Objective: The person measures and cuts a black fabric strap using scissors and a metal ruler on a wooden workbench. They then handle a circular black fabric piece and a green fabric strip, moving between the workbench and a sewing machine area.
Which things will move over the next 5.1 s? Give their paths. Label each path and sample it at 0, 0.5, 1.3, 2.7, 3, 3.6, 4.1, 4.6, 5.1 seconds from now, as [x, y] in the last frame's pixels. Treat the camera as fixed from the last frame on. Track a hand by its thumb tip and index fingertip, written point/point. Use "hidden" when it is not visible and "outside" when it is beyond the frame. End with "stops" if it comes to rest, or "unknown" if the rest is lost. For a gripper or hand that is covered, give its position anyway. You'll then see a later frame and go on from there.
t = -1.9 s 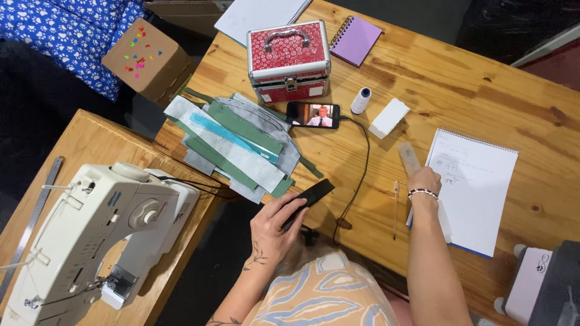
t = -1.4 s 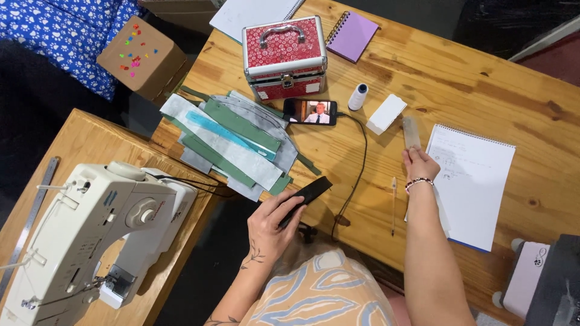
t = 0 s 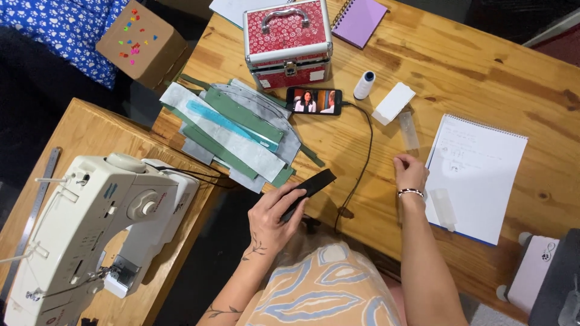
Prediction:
roll of black webbing: [308, 191] [306, 191] [304, 192] [299, 185] [300, 185] [303, 187] [290, 191] [296, 192] [307, 196]
left hand: [304, 199]/[305, 192] [303, 198]/[303, 192] [306, 198]/[303, 196] [296, 191]/[296, 189] [297, 191]/[296, 188] [298, 193]/[298, 189] [294, 200]/[286, 181] [298, 201]/[297, 192] [307, 203]/[308, 197]
right hand: [396, 159]/[396, 157] [397, 162]/[398, 159] [327, 186]/[318, 186] [310, 188]/[309, 181] [308, 189]/[306, 183] [313, 194]/[315, 164] [306, 192]/[305, 180] [308, 188]/[305, 185] [319, 194]/[321, 189]

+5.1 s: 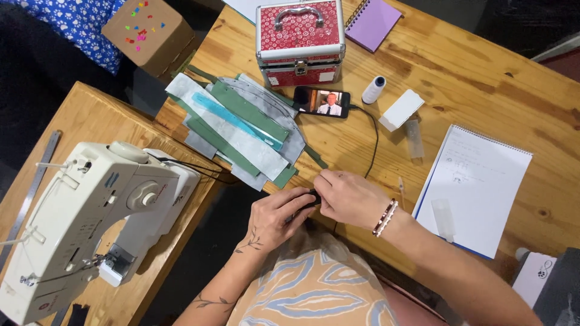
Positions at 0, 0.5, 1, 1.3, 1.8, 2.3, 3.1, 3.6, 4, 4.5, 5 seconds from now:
left hand: [311, 206]/[313, 200] [298, 203]/[300, 196] [306, 205]/[308, 199] stops
right hand: [323, 197]/[325, 193] [329, 195]/[331, 191] [319, 196]/[322, 194] [322, 198]/[325, 195] [328, 202]/[329, 197] [353, 184]/[353, 180] [417, 165]/[422, 165] [416, 158]/[419, 159] [418, 165]/[424, 164] [416, 158]/[426, 162] [417, 160]/[420, 159]

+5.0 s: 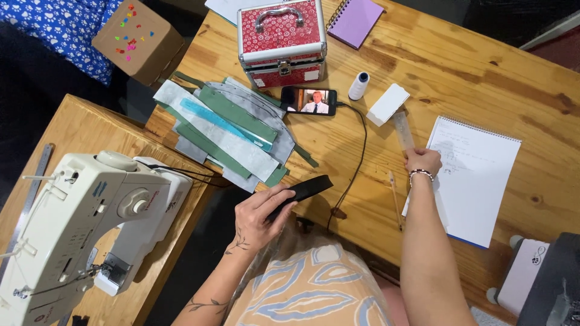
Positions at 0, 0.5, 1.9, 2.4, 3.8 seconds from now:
right hand: [408, 154]/[411, 152] [413, 163]/[419, 157] [404, 159]/[406, 161] [329, 178]/[323, 176] [308, 191]/[310, 179]

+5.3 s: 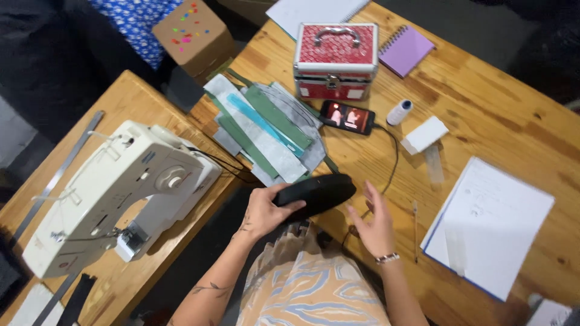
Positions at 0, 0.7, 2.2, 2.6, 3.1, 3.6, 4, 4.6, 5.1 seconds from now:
roll of black webbing: [314, 195] [370, 207] outside outside outside stops
black fabric straps: [77, 300] [77, 300] [77, 300] [77, 300] [77, 300] outside outside outside outside
white textured fabric piece: [38, 308] [38, 308] [38, 308] [38, 308] [38, 308] outside outside outside outside
short metal ruler: [54, 301] [54, 301] [54, 301] [54, 301] [54, 301] [54, 301] [54, 301] [68, 290] [78, 283]
left hand: [305, 204]/[298, 190] [344, 241]/[339, 220] outside outside outside outside outside outside outside
right hand: [349, 208]/[368, 181] [400, 216]/[392, 211] outside outside [23, 304]/[32, 296] [83, 323]/[70, 317] outside/[86, 323] [67, 306]/[61, 300] [60, 311]/[65, 308]

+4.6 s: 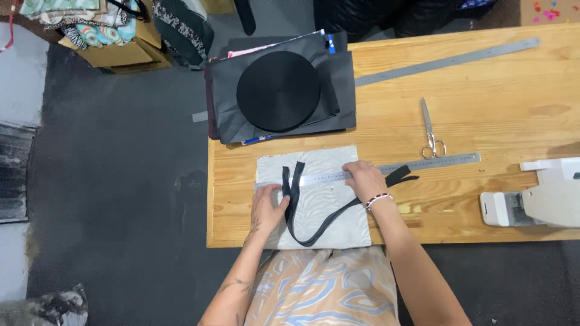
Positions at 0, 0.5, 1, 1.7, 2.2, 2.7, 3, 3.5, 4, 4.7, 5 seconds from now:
black fabric straps: [324, 226] [322, 224] [336, 224] stops
white textured fabric piece: [312, 197] [309, 194] [312, 195] [334, 200] stops
short metal ruler: [367, 172] [365, 169] [380, 171] stops
left hand: [287, 197]/[279, 188] [292, 209]/[279, 199] [274, 210]/[262, 202] [281, 212]/[272, 199] [462, 259]/[459, 249] outside outside outside outside outside outside
right hand: [347, 180]/[342, 170] [336, 178]/[337, 178] [395, 153]/[397, 134] [394, 141]/[393, 142] [489, 258]/[482, 255] outside outside outside outside outside outside

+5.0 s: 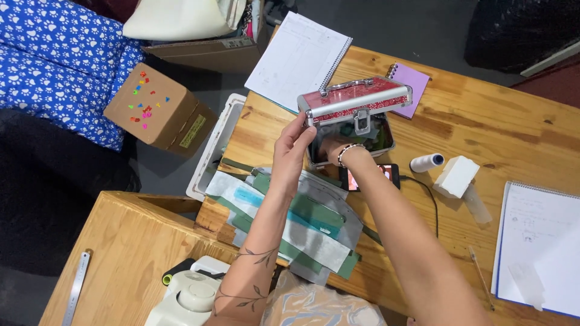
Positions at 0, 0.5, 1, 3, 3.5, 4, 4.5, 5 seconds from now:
red patterned case with metal trim: [353, 120] [355, 125] [358, 146] hidden hidden hidden hidden hidden
left hand: [314, 131]/[304, 113] [321, 147]/[306, 128] [334, 206]/[313, 177] outside outside outside outside outside
right hand: [324, 154]/[321, 157] [359, 173]/[352, 169] [383, 286]/[376, 280] unknown

